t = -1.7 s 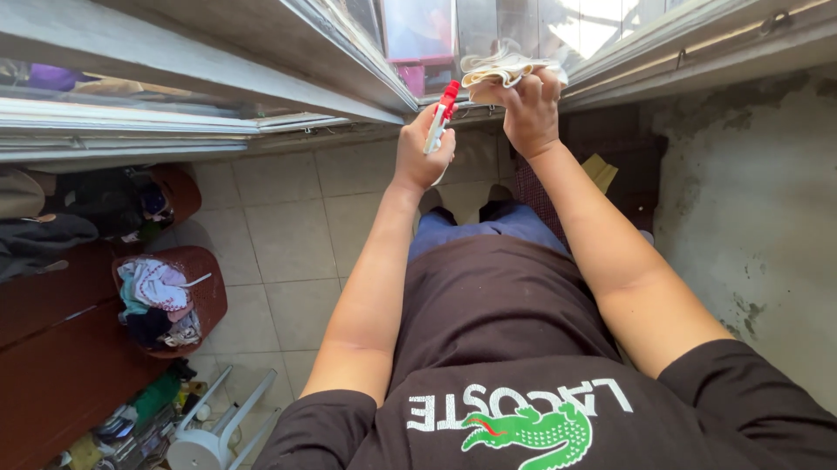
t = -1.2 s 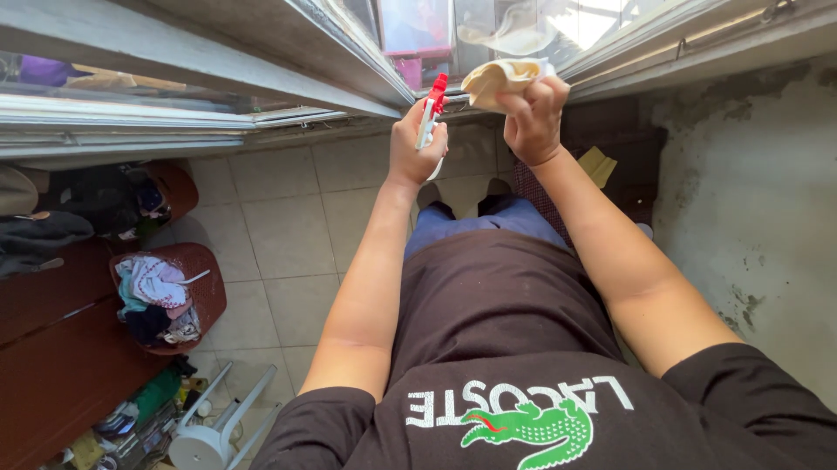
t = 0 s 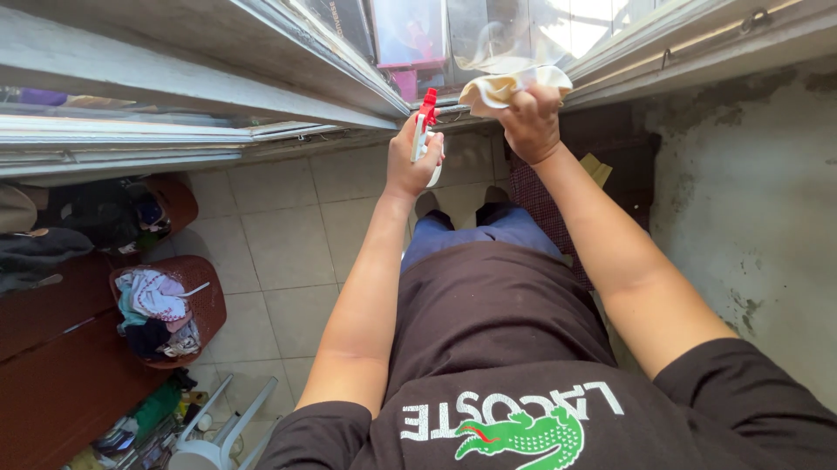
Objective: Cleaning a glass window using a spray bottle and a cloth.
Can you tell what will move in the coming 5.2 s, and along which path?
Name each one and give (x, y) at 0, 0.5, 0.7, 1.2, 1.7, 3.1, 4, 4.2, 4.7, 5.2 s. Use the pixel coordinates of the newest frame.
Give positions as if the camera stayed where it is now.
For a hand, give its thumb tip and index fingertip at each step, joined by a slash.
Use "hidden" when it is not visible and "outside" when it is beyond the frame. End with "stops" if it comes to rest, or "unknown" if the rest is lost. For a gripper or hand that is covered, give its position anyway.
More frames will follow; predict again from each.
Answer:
white spray bottle with red nozzle: (426, 134) (424, 132) (423, 134) (423, 135) (418, 132) (384, 142) (396, 164) (402, 163) (411, 149) (406, 154)
pale yellow cloth: (510, 89) (510, 82) (518, 87) (497, 92) (532, 73) outside outside outside outside outside
left hand: (437, 141)/(439, 113) (434, 139)/(436, 112) (435, 141)/(435, 113) (434, 136)/(436, 111) (432, 131)/(433, 97) (413, 143)/(406, 61) (426, 169)/(421, 93) (433, 168)/(428, 94) (447, 154)/(441, 78) (434, 163)/(429, 79)
right hand: (500, 101)/(499, 104) (495, 96)/(489, 86) (505, 103)/(501, 96) (483, 105)/(495, 118) (537, 88)/(520, 94) outside outside outside outside outside

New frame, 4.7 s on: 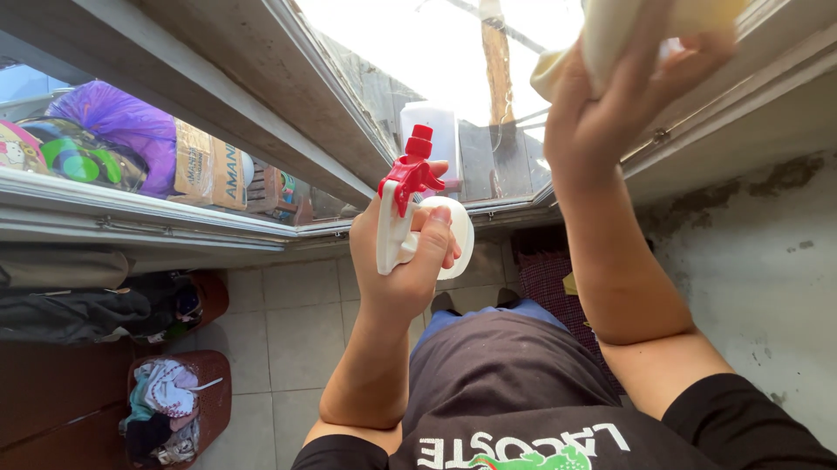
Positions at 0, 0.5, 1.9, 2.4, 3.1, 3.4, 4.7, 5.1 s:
white spray bottle with red nozzle: (417, 217) (414, 220) (398, 195) (398, 195) stops
pale yellow cloth: (638, 33) (416, 88) (595, 69) (447, 137) (653, 57) (654, 60) (501, 126) (660, 70)
left hand: (441, 221)/(436, 175) (433, 227)/(429, 175) (419, 193)/(408, 150) (417, 194)/(403, 149) (414, 198)/(400, 154) (418, 197)/(404, 152) (411, 203)/(400, 158) (412, 201)/(398, 155)
right hand: (592, 50)/outside (414, 98)/(431, 80) (572, 97)/(599, 60) (458, 152)/(437, 135) (633, 62)/(663, 48) (620, 83)/(664, 44) (519, 133)/(502, 118) (639, 84)/(675, 51)

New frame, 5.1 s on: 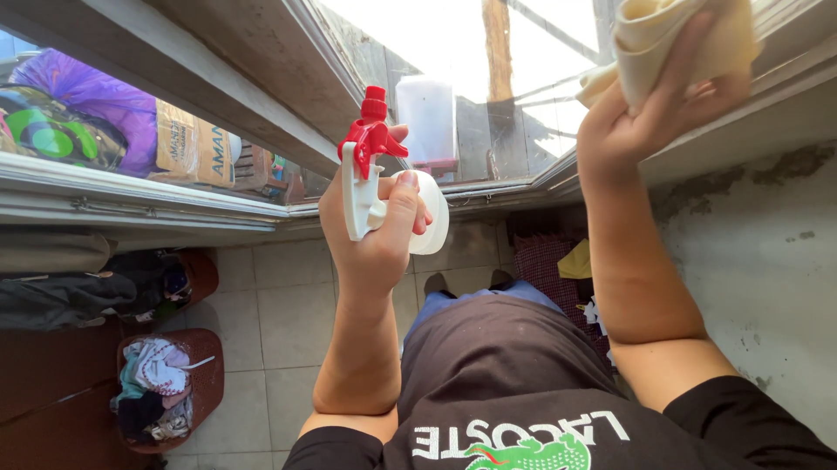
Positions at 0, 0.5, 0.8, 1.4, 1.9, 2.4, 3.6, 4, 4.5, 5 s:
white spray bottle with red nozzle: (387, 187) (387, 188) (384, 188) (405, 187) (402, 198) (379, 223) (362, 190) (347, 204) (349, 206) (356, 203)
pale yellow cloth: (677, 47) (502, 109) (439, 138) (657, 28) outside (364, 45) outside (377, 47) (548, 0) (784, 5)
left hand: (407, 187)/(392, 136) (407, 190)/(392, 137) (406, 186)/(394, 140) (428, 195)/(436, 149) (426, 208)/(433, 152) (407, 228)/(410, 170) (391, 190)/(378, 142) (378, 203)/(361, 146) (380, 204)/(361, 150) (389, 202)/(372, 150)
right hand: (651, 62)/(698, 26) (504, 124)/(502, 93) (429, 148)/(438, 158) (648, 37)/(712, 5) outside/(701, 13) (385, 87)/(397, 101) (582, 32)/outside (392, 72)/(369, 63) (547, 52)/outside (767, 12)/outside

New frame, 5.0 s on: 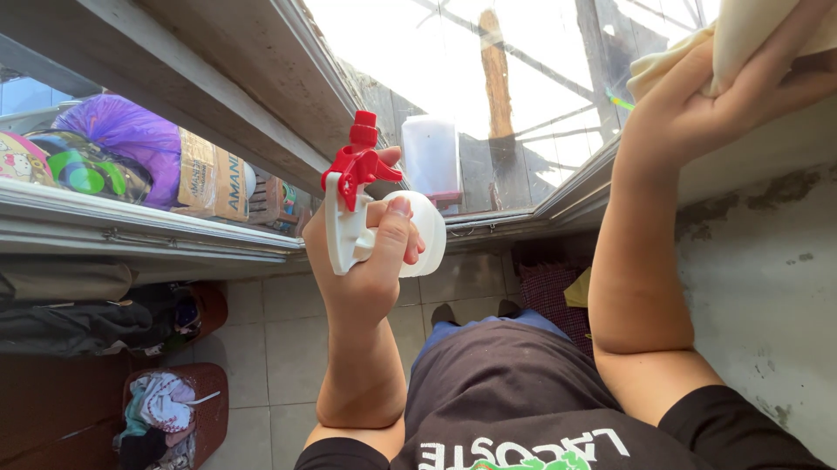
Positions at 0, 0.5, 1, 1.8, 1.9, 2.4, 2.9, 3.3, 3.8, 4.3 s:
pale yellow cloth: (745, 39) (544, 69) (398, 121) (654, 64) (696, 62) (553, 107) (471, 164) (489, 145) (586, 57) (547, 83)
right hand: (734, 45)/(814, 0) (526, 113)/(549, 54) (399, 134)/(386, 115) (634, 87)/(686, 52) (651, 95)/(723, 41) (546, 120)/(563, 96) (481, 166)/(473, 162) (503, 153)/(497, 149) (600, 66)/(619, 5) (545, 103)/(554, 64)

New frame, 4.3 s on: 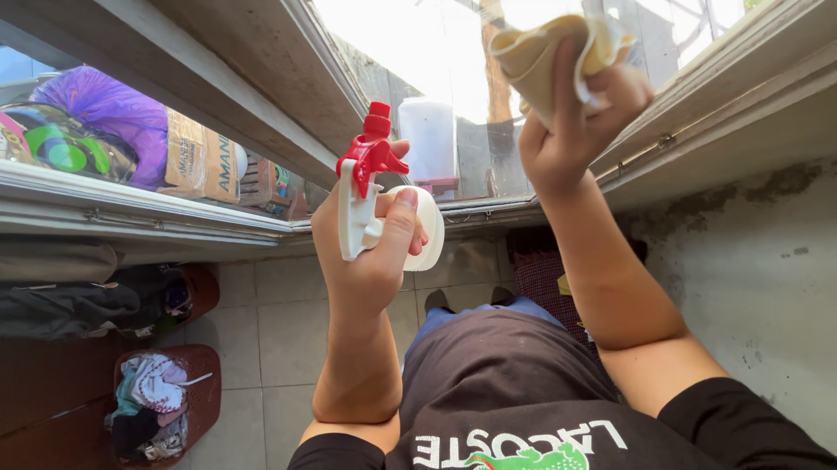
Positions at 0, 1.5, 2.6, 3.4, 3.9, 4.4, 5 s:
white spray bottle with red nozzle: (382, 204) (377, 210) (362, 214) (362, 220) (370, 203) stops
pale yellow cloth: (556, 61) (639, 23) hidden (427, 115) (417, 14) (425, 54) (432, 93)
left hand: (407, 204)/(396, 161) (401, 212)/(392, 167) (398, 213)/(378, 164) (395, 222)/(378, 165) (402, 201)/(389, 159) (401, 199)/(383, 152) (398, 203)/(383, 148)
right hand: (552, 84)/(565, 40) (638, 29)/outside outside (417, 131)/(417, 128) (461, 35)/(434, 15) outside (425, 114)/(428, 110)

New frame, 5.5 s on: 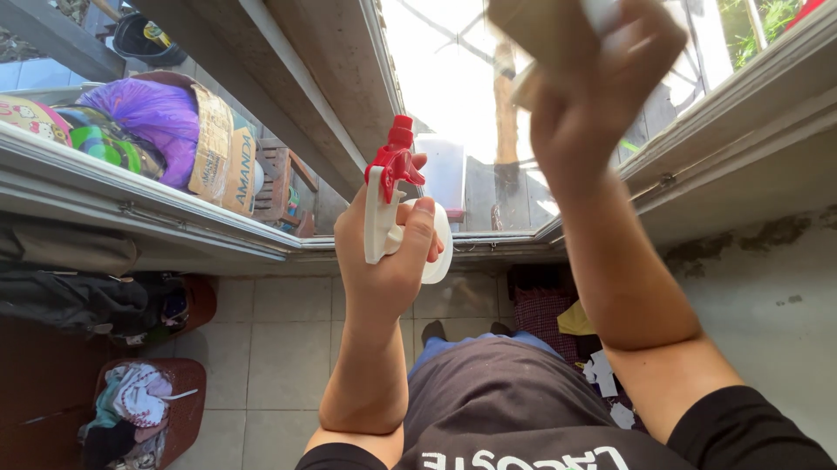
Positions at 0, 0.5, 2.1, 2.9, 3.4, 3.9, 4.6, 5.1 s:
pale yellow cloth: (549, 29) hidden hidden (459, 119) hidden hidden (534, 98) hidden
left hand: (427, 213)/(419, 175) (421, 218)/(411, 174) (424, 222)/(415, 180) (433, 208)/(435, 166) (430, 218)/(424, 177) stops

